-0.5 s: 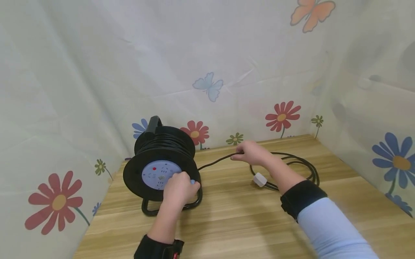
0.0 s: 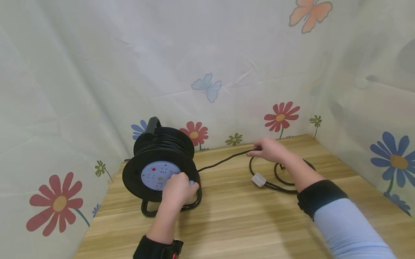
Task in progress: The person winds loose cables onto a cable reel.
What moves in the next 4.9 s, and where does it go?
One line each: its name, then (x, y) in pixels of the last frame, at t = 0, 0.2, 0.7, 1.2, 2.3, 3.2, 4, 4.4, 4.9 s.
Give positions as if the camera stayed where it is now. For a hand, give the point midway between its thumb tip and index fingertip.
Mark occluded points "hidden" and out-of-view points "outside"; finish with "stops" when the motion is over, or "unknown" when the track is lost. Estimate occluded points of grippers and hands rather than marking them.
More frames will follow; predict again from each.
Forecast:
black power cable with white plug: (275, 170) (276, 169) (281, 165) (281, 165) (278, 168) (266, 171) (265, 161) (263, 161) (256, 161)
left hand: (195, 187) (195, 187) (194, 187) (194, 188) (187, 196) (165, 201) (150, 199) (144, 196) (136, 191)
right hand: (256, 155) (261, 154) (274, 152) (273, 150) (258, 155) (235, 159) (222, 163) (215, 166) (207, 170)

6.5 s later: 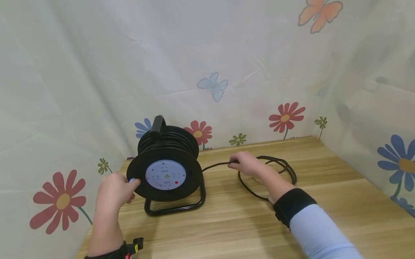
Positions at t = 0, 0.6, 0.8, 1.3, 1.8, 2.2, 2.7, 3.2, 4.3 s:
black power cable with white plug: (267, 162) (259, 170) (262, 170) (269, 169) (276, 168) (272, 167) (276, 161) stops
right hand: (232, 166) (251, 156) (257, 155) (275, 157) (277, 152) (277, 150) (280, 147) (284, 148) (285, 153)

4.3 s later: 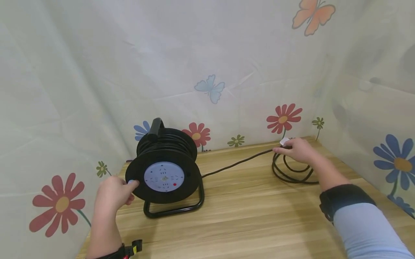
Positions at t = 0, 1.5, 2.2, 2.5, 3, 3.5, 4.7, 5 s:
black power cable with white plug: (276, 160) (273, 164) (271, 166) (271, 166) (269, 167) (267, 171) (268, 175) (272, 161)
left hand: (140, 189) (145, 166) (149, 162) (149, 162) (153, 162) (160, 160) (180, 160) (186, 162)
right hand: (281, 153) (262, 156) (254, 155) (252, 155) (249, 156) (245, 158) (232, 161) (228, 163)

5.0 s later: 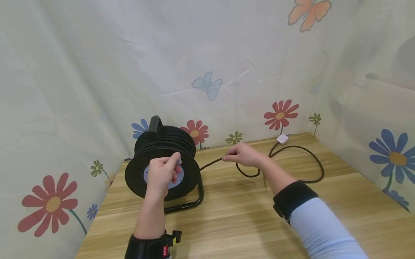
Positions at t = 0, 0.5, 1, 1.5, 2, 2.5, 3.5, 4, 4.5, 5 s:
black power cable with white plug: (270, 157) (269, 158) (267, 158) (265, 159) (265, 159) (268, 167) (267, 157) (263, 157) (269, 156) (269, 150)
left hand: (184, 158) (191, 163) (197, 169) (199, 173) stops
right hand: (226, 159) (220, 163) (213, 166) (209, 170) (222, 171) (250, 161) (268, 149) (269, 143) (273, 145) (272, 131)

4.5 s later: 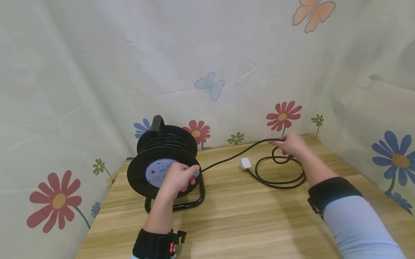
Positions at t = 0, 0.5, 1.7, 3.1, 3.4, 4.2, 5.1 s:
black power cable with white plug: (271, 157) (271, 150) (276, 155) (274, 162) (274, 163) (270, 165) (256, 171)
left hand: (200, 173) (200, 173) (201, 174) (200, 181) (199, 185) (196, 188) (184, 200)
right hand: (275, 146) (275, 132) (277, 139) (269, 143) (267, 144) (260, 150) (244, 154)

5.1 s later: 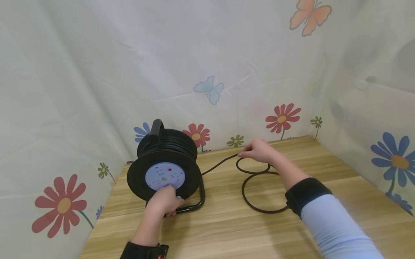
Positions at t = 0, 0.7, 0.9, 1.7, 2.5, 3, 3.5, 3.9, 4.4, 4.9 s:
black power cable with white plug: (255, 173) (246, 177) (244, 178) (235, 184) (230, 185) (230, 184) (232, 176) (232, 173) (248, 157) (251, 164)
left hand: (184, 202) (175, 202) (172, 204) (158, 206) (147, 201) stops
right hand: (243, 156) (233, 159) (231, 160) (219, 165) (209, 171) (218, 172) (233, 166) (246, 163) (262, 153) (264, 145)

